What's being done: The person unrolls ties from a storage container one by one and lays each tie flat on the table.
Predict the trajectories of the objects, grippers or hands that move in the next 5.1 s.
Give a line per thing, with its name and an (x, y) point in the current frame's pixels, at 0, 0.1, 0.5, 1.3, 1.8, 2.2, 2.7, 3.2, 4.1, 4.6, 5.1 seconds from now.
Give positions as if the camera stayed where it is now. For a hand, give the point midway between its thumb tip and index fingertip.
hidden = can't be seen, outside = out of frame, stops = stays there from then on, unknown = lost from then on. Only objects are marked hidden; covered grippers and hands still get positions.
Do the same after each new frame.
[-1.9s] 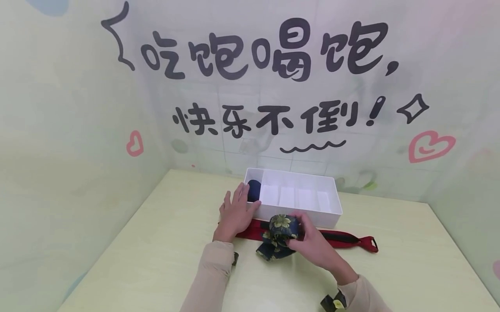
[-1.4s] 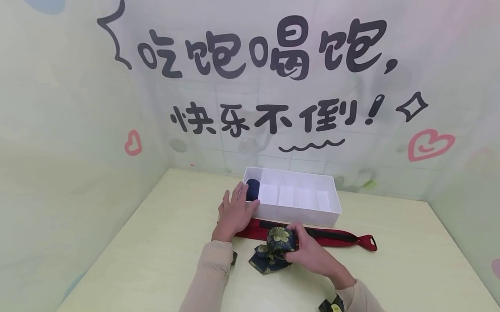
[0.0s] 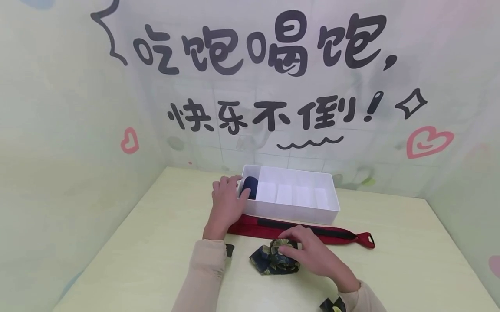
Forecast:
navy and gold floral tie: (278, 257) (278, 257) (279, 257) (279, 259) (278, 261) (280, 261) (282, 261) (284, 262) (292, 262) (297, 263) (298, 263)
left hand: (239, 185) (242, 189) (252, 236) (251, 256) (249, 257) (250, 255) (255, 248) (256, 251) stops
right hand: (271, 243) (270, 243) (272, 244) (271, 243) (270, 249) (277, 250) (281, 247) (288, 251) (297, 253) (303, 260) (308, 259)

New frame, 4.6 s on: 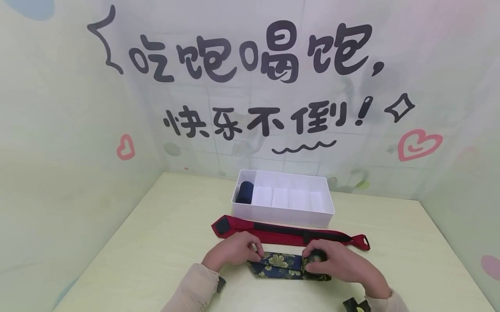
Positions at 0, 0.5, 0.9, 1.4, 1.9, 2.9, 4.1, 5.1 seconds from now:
navy and gold floral tie: (292, 266) (294, 266) (296, 267) (301, 268) (305, 268) (312, 267) (323, 269) (304, 261)
left hand: (253, 259) (253, 259) (253, 259) (253, 259) (253, 258) (253, 258) (253, 258) (234, 243)
right hand: (299, 262) (303, 261) (304, 259) (322, 260) (336, 266) (346, 255) unknown

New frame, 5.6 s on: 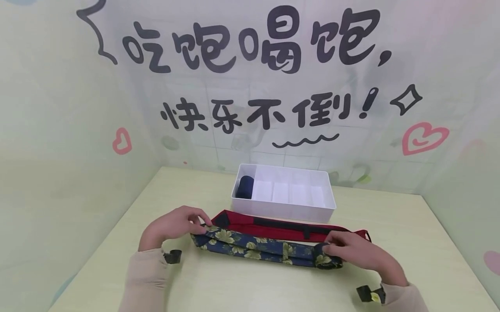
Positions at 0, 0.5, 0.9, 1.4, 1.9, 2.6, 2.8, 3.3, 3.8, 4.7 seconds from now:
navy and gold floral tie: (268, 250) (242, 247) (240, 247) (240, 247) (241, 248) (243, 248) (244, 248) (247, 250) (250, 250) (254, 251)
left hand: (202, 228) (180, 228) (177, 228) (192, 227) (199, 234) stops
right hand: (318, 248) (289, 249) (285, 250) (282, 245) (283, 251) (293, 252) (296, 253) (296, 255) (303, 252) (311, 254)

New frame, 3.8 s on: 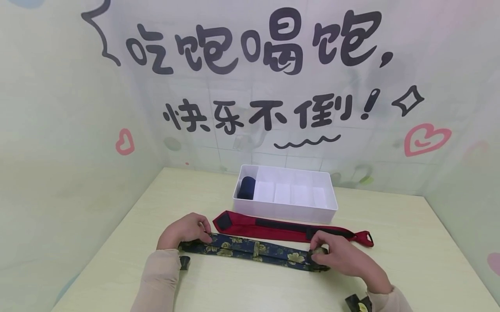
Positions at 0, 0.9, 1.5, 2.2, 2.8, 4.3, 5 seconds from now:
navy and gold floral tie: (252, 250) (256, 251) (261, 252) (266, 252) (269, 253) (283, 255) (287, 257)
right hand: (305, 253) (313, 254) (322, 255) (334, 259) (337, 262) (369, 264) (376, 264)

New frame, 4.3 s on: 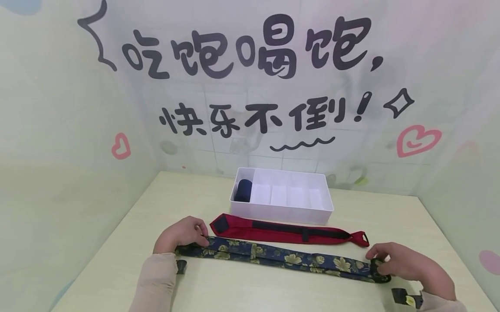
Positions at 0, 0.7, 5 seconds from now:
navy and gold floral tie: (280, 257) (284, 258) (298, 260)
left hand: (200, 240) (200, 240) (210, 201)

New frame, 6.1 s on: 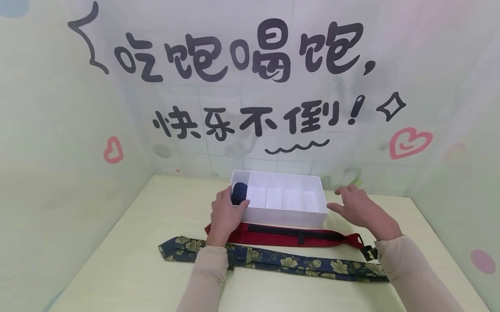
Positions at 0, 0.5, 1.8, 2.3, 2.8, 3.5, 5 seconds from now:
rolled plain navy tie: (239, 193) (239, 193) (239, 193) (237, 194) (236, 194) (236, 195) (240, 178)
right hand: (327, 200) (307, 187) (238, 185) (231, 192) (231, 196) (232, 196) (233, 176)

